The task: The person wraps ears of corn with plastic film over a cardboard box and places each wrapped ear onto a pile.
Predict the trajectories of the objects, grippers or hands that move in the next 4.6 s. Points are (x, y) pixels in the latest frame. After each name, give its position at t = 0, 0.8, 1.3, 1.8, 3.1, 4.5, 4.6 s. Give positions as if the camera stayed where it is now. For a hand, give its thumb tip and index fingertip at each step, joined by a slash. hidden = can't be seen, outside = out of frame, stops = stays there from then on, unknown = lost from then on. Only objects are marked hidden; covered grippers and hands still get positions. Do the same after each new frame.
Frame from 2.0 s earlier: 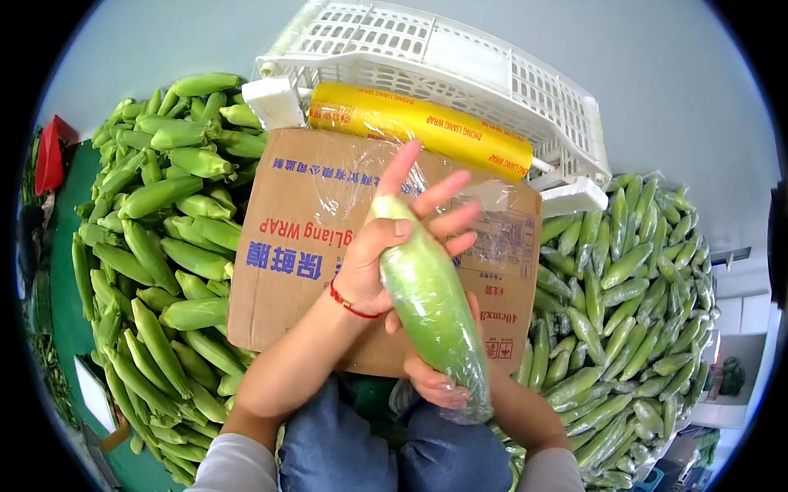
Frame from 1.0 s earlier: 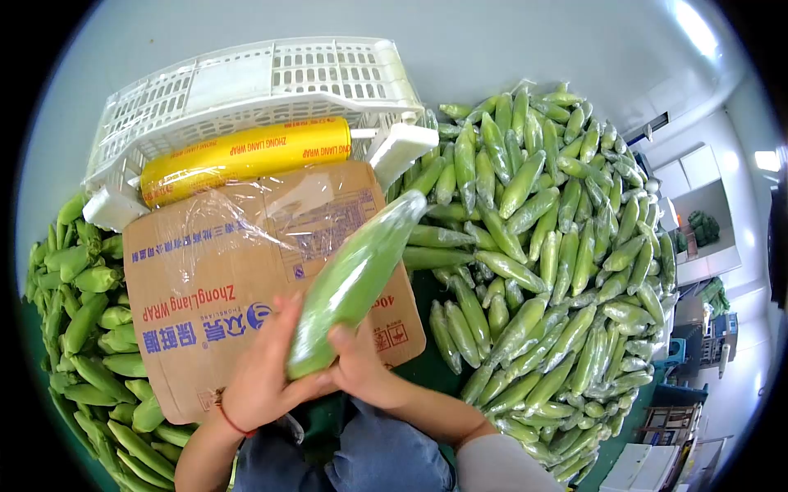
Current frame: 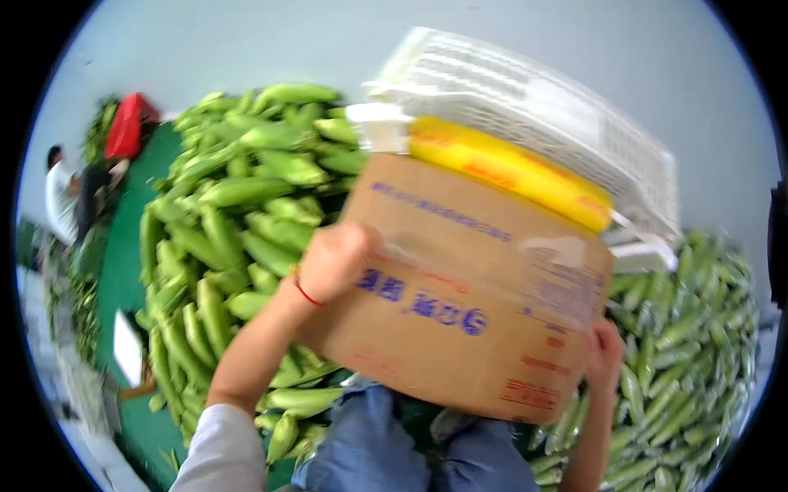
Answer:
green ear of corn: (197, 330) (202, 328) (373, 316) (490, 329) (451, 373) (514, 398) (541, 396)
left hand: (367, 251)/(371, 246) (226, 337)/(196, 319) (328, 351)/(330, 314) (431, 359)/(443, 324) (471, 250)/(496, 210) (423, 398)/(431, 364) (450, 405)/(471, 365)
right hand: (586, 333)/(587, 331) (533, 400)/(530, 400) (530, 398)/(530, 397) (501, 334)/(520, 316) (471, 400)/(483, 357) (578, 356)/(585, 310) (583, 341)/(590, 301)

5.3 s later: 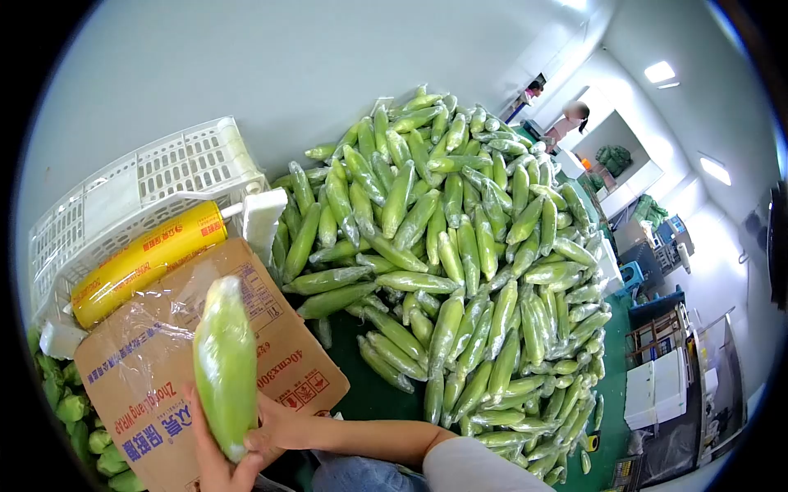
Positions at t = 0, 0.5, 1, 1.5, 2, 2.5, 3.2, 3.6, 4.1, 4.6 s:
green ear of corn: (225, 367) (434, 157) hidden hidden hidden hidden hidden hidden hidden hidden
left hand: (260, 451)/(209, 393) (194, 471)/(164, 445) (121, 388)/(112, 369) outside outside unknown
right hand: (242, 409)/(220, 372) (448, 189)/(466, 189) (233, 341)/(229, 322) (306, 400)/(307, 396) (304, 407)/(299, 401) stops

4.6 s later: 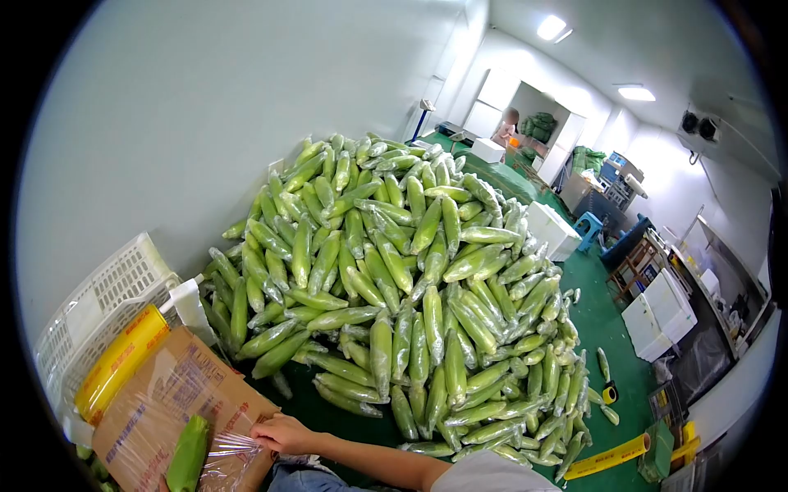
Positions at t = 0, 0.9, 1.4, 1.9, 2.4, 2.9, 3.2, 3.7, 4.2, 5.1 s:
green ear of corn: (188, 455) (181, 453) (169, 459) (171, 447) (173, 451) (171, 455) (171, 459) (189, 469) (177, 453) outside
left hand: (181, 490)/(160, 476) (187, 475)/(166, 447) (151, 479)/(138, 466) (171, 461)/(152, 447) (165, 458)/(149, 443) (144, 486)/(142, 480) (135, 462)/(135, 463) (181, 485)/(167, 475) (166, 455)/(149, 443) (145, 427)/(126, 403)
right hand: (260, 441)/(257, 437) (192, 454)/(181, 433) (177, 448)/(173, 431) (170, 434)/(175, 429) (171, 433)/(177, 428) (172, 433)/(176, 427) (174, 438)/(176, 431) (180, 449)/(200, 448) (196, 465)/(168, 440) outside/(236, 473)

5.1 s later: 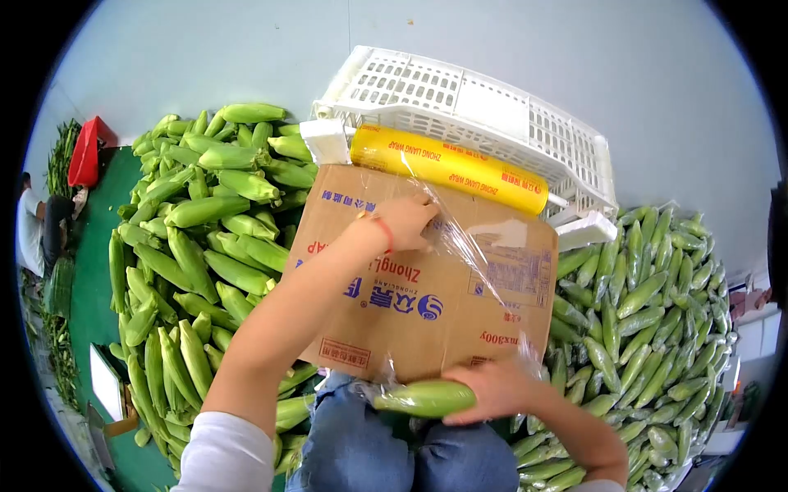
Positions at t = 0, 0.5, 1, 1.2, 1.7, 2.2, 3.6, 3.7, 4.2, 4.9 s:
green ear of corn: (428, 397) (420, 324) (452, 326) (469, 359) (592, 317) hidden hidden hidden hidden hidden
green ear of corn: hidden hidden hidden hidden hidden hidden (372, 319) (444, 325) (427, 297) (435, 308)
left hand: (428, 241)/(436, 204) (394, 246)/(401, 220) (353, 292)/(378, 311) (401, 359)/(405, 352) (484, 376)/(513, 331) (369, 258)/(371, 229) (323, 364)/(325, 323) (388, 350)/(420, 321) (346, 329)/(346, 318) (429, 288)/(423, 245)
right hand: (449, 414)/(455, 373) (444, 308)/(376, 340) (514, 335)/(526, 286) (570, 310)/(552, 288) (600, 313)/(590, 305) (510, 296)/(519, 275) (503, 367)/(504, 366) (506, 371)/(510, 369) (453, 302)/(474, 284) (435, 324)/(453, 289)

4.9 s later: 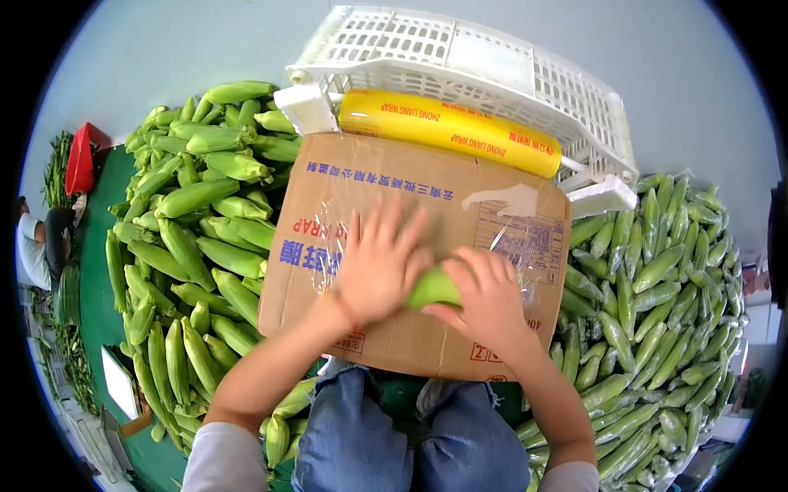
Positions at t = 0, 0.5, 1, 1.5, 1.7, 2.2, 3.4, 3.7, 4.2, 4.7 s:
green ear of corn: (431, 287) (421, 247) (454, 357) (412, 311) (454, 298) (583, 290) hidden hidden hidden hidden
green ear of corn: hidden hidden hidden hidden hidden hidden (187, 367) (186, 351) (460, 332) (431, 284)
left hand: (424, 264)/(414, 215) (418, 219)/(422, 173) (446, 247)/(460, 201) (342, 206)/(358, 203) (349, 257)/(375, 271) (511, 356)/(530, 294) (263, 362)/(254, 346) (214, 367)/(182, 349) (420, 337)/(450, 312) (391, 237)/(392, 234)
right hand: (431, 305)/(450, 264) (428, 274)/(437, 227) (464, 393)/(464, 355) (439, 321)/(410, 330) (515, 309)/(520, 270) (609, 300)/(591, 256) (518, 355)/(517, 357) (508, 358)/(507, 359) (522, 371)/(530, 352) (452, 283)/(469, 266)

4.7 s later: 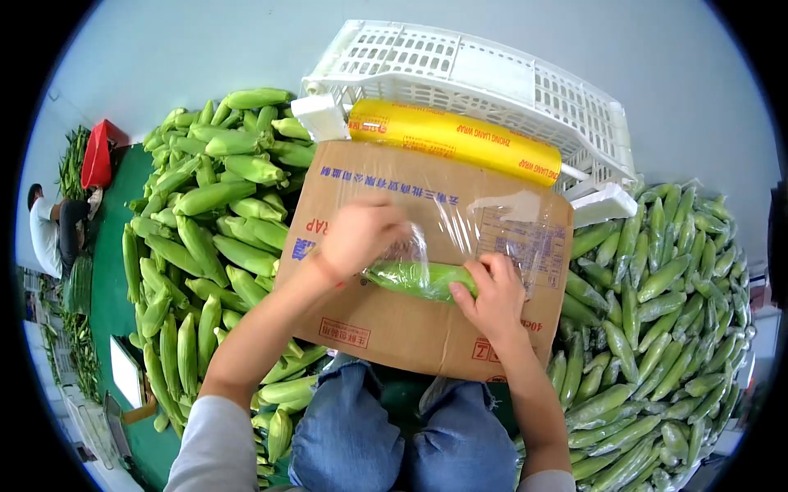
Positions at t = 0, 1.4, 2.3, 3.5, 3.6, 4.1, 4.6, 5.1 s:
green ear of corn: (427, 280) (415, 285) (601, 302) hidden hidden hidden hidden hidden
green ear of corn: hidden hidden hidden (199, 328) (199, 328) (205, 326) (418, 320) (422, 282)
left hand: (395, 239)/(396, 236) (421, 235)/(433, 196) (479, 370)/(491, 286) (298, 321)/(299, 319) (295, 346)/(294, 340) (217, 336)/(200, 315) (417, 339)/(457, 322) (351, 332)/(353, 318)
right hand: (451, 283)/(469, 269) (461, 287)/(403, 329) (596, 306)/(590, 255) (527, 350)/(527, 354) (515, 361)/(515, 364) (503, 362)/(505, 364) (501, 374)/(505, 376) (445, 293)/(465, 275)

